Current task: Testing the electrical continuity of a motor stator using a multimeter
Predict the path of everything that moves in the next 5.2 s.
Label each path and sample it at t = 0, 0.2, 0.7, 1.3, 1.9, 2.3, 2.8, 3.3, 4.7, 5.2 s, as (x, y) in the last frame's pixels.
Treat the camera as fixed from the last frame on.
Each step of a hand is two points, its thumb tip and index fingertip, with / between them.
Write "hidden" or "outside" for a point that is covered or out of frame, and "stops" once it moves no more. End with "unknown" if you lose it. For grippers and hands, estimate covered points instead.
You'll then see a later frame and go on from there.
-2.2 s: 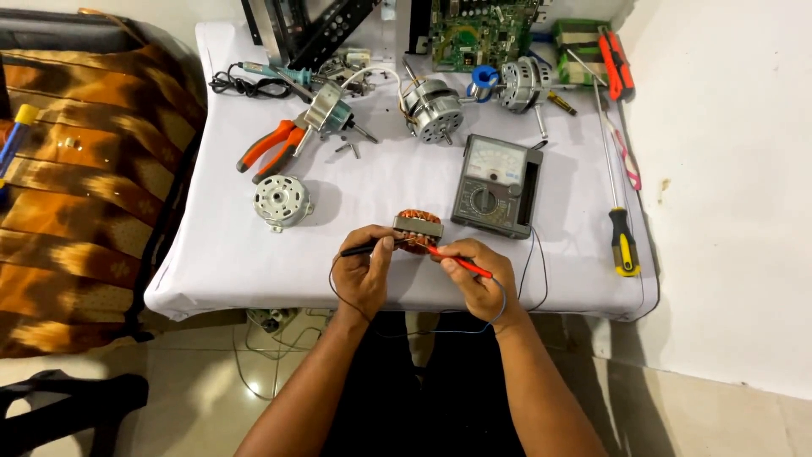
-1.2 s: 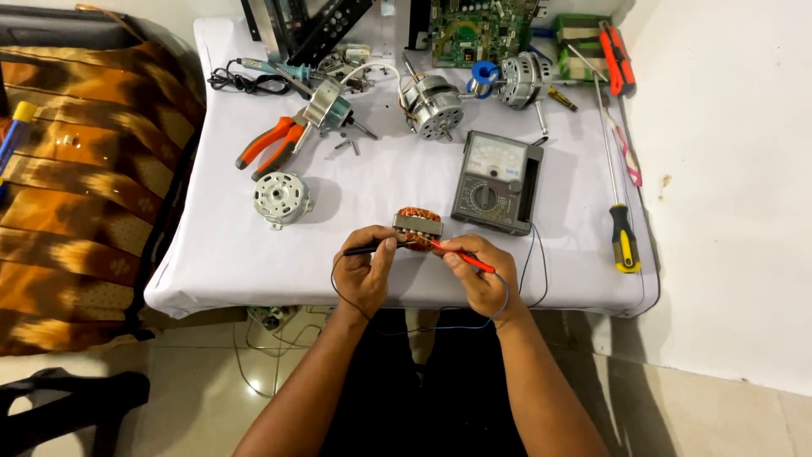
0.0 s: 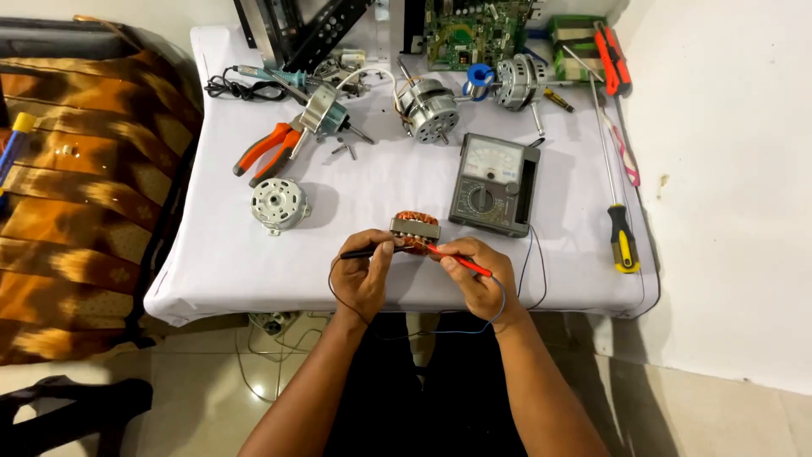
red multimeter probe: (462, 261) (463, 261) (460, 263) (461, 262) (470, 255) (467, 257) (467, 267) (468, 267) (484, 259) (481, 258)
black multimeter probe: (367, 253) (365, 251) (362, 248) (364, 249) (380, 236) (374, 242) (373, 263) (374, 267) (365, 250) (364, 248)
left hand: (388, 243)/(387, 237) (387, 242)/(386, 236) (385, 240)/(384, 233) (384, 238)/(385, 233) (398, 229)/(399, 224) (389, 233)/(390, 227) (394, 257)/(399, 252) (397, 263)/(399, 255) (388, 241)/(383, 238) (386, 241)/(380, 238)
right hand: (446, 257)/(442, 250) (447, 257)/(444, 251) (442, 261)/(439, 254) (445, 260)/(440, 253) (459, 254)/(452, 246) (450, 250)/(448, 243) (451, 263)/(448, 250) (450, 261)/(449, 251) (468, 255)/(469, 248) (464, 252)/(463, 244)

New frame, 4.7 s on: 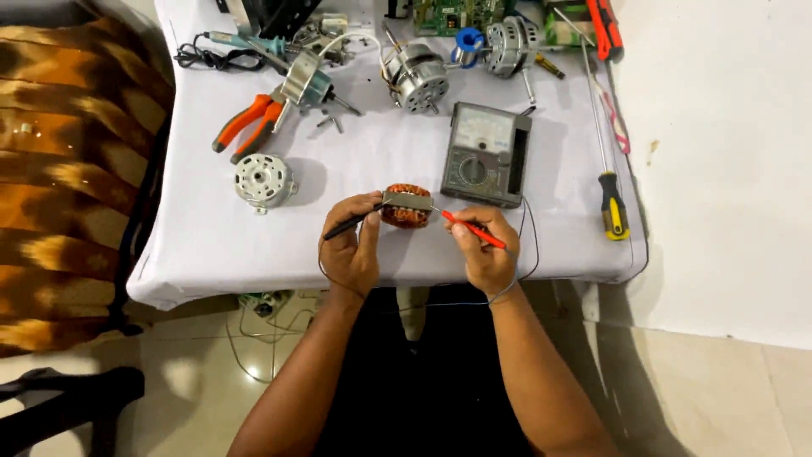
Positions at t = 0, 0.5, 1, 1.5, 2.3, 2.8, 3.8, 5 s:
black multimeter probe: (350, 222) (349, 221) (368, 229) (362, 225) (371, 213) (377, 216) stops
left hand: (374, 213)/(369, 210) (372, 212)/(366, 210) (387, 213)/(388, 205) (376, 208)/(376, 187) (421, 228)/(384, 182) (412, 236)/(394, 182) (416, 229)/(397, 182) (418, 229)/(398, 182)
right hand: (457, 225)/(458, 218) (453, 222)/(452, 214) (460, 221)/(458, 212) (434, 222)/(441, 202) (451, 224)/(440, 213) (456, 218)/(446, 213) (440, 220)/(438, 217) (443, 220)/(438, 218)

